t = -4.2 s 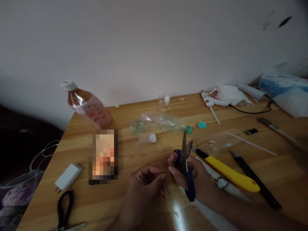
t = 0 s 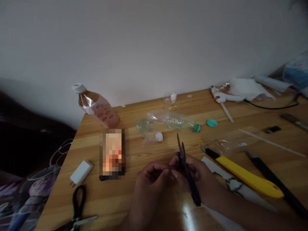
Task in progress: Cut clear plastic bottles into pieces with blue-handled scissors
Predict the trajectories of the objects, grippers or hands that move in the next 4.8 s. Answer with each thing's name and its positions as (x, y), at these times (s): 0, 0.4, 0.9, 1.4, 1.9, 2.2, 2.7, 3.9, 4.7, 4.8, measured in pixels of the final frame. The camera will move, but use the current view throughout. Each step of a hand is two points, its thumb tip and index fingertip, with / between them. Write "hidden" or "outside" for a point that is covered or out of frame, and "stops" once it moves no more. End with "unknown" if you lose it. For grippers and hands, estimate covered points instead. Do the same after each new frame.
blue-handled scissors: (186, 170) (174, 165) (171, 171) (170, 171) (174, 167) (172, 170) (170, 173) stops
small clear plastic piece: (170, 169) (141, 156) (148, 162) (148, 161) (153, 162) (146, 158) (151, 165) (151, 166) (152, 165) (152, 164)
left hand: (170, 168)/(168, 172) (148, 158)/(148, 164) (150, 164)/(148, 164) (150, 163)/(147, 161) (152, 164)/(149, 167) (154, 164)/(151, 162) (156, 165)/(154, 168) (157, 166)/(156, 174) stops
right hand: (171, 172)/(173, 167) (180, 180)/(179, 175) (181, 185)/(178, 180) (179, 185)/(180, 180) (180, 180)/(177, 178) (181, 188)/(178, 182) (180, 188)/(179, 185) (181, 191)/(179, 186) (181, 189)/(181, 186) (181, 188)/(181, 186)

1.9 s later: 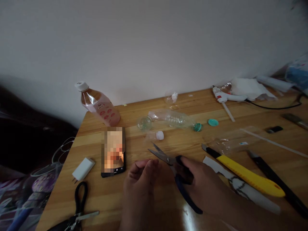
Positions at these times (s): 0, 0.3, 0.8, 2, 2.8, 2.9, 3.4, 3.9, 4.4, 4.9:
blue-handled scissors: (174, 165) (172, 168) (171, 171) (171, 173) (171, 171) stops
small clear plastic piece: (153, 160) (146, 155) (151, 162) (151, 163) (153, 163) (153, 162) (154, 161) stops
left hand: (153, 161)/(150, 165) (155, 162)/(151, 159) (156, 162)/(154, 165) (157, 163)/(156, 171) stops
right hand: (180, 178)/(177, 176) (181, 186)/(178, 179) (179, 186)/(179, 183) (181, 188)/(179, 183) (181, 187)/(181, 184) (181, 185)/(181, 184) (181, 184)/(182, 183) stops

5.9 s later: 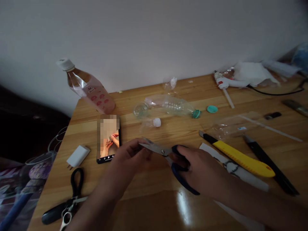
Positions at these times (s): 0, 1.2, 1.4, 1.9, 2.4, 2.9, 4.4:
blue-handled scissors: (168, 154) (169, 156) (169, 155) (170, 155) (170, 155) (170, 156) (198, 153)
small clear plastic piece: (148, 145) (148, 147) (148, 144) (150, 145) (148, 147) (148, 145) (158, 148)
right hand: (176, 166)/(177, 165) (176, 168)/(178, 167) (176, 166)/(177, 167) (177, 167)/(176, 168) (178, 167)/(178, 168) (178, 167)/(177, 169) (176, 155)/(177, 153)

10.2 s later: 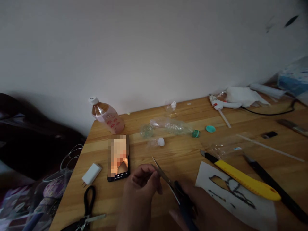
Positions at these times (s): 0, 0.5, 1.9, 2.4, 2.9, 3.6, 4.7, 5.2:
blue-handled scissors: (173, 189) (174, 187) hidden (199, 184) (198, 183) (189, 173) (189, 180) (190, 178)
small clear plastic piece: (158, 170) (157, 171) (158, 168) (169, 179) (169, 175) (166, 170) (167, 172) (170, 173)
left hand: (160, 170)/(157, 175) (159, 169)/(158, 176) (159, 166)/(155, 174) (173, 180)/(175, 198) (175, 177)/(178, 197) (167, 169)/(173, 181) (168, 169)/(173, 184) (175, 175)/(170, 185)
right hand: (175, 214)/(176, 206) (174, 212)/(171, 199) unknown

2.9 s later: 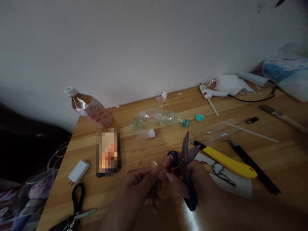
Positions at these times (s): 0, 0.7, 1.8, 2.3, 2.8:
blue-handled scissors: (185, 171) (177, 162) (177, 169) (178, 167) (179, 164)
left hand: (162, 168)/(165, 187) (156, 160)/(162, 171) (156, 160)/(162, 174) (163, 166)/(159, 176) (158, 161)/(161, 173)
right hand: (163, 178)/(166, 172) (161, 164)/(163, 162) (161, 177)/(162, 165) unknown

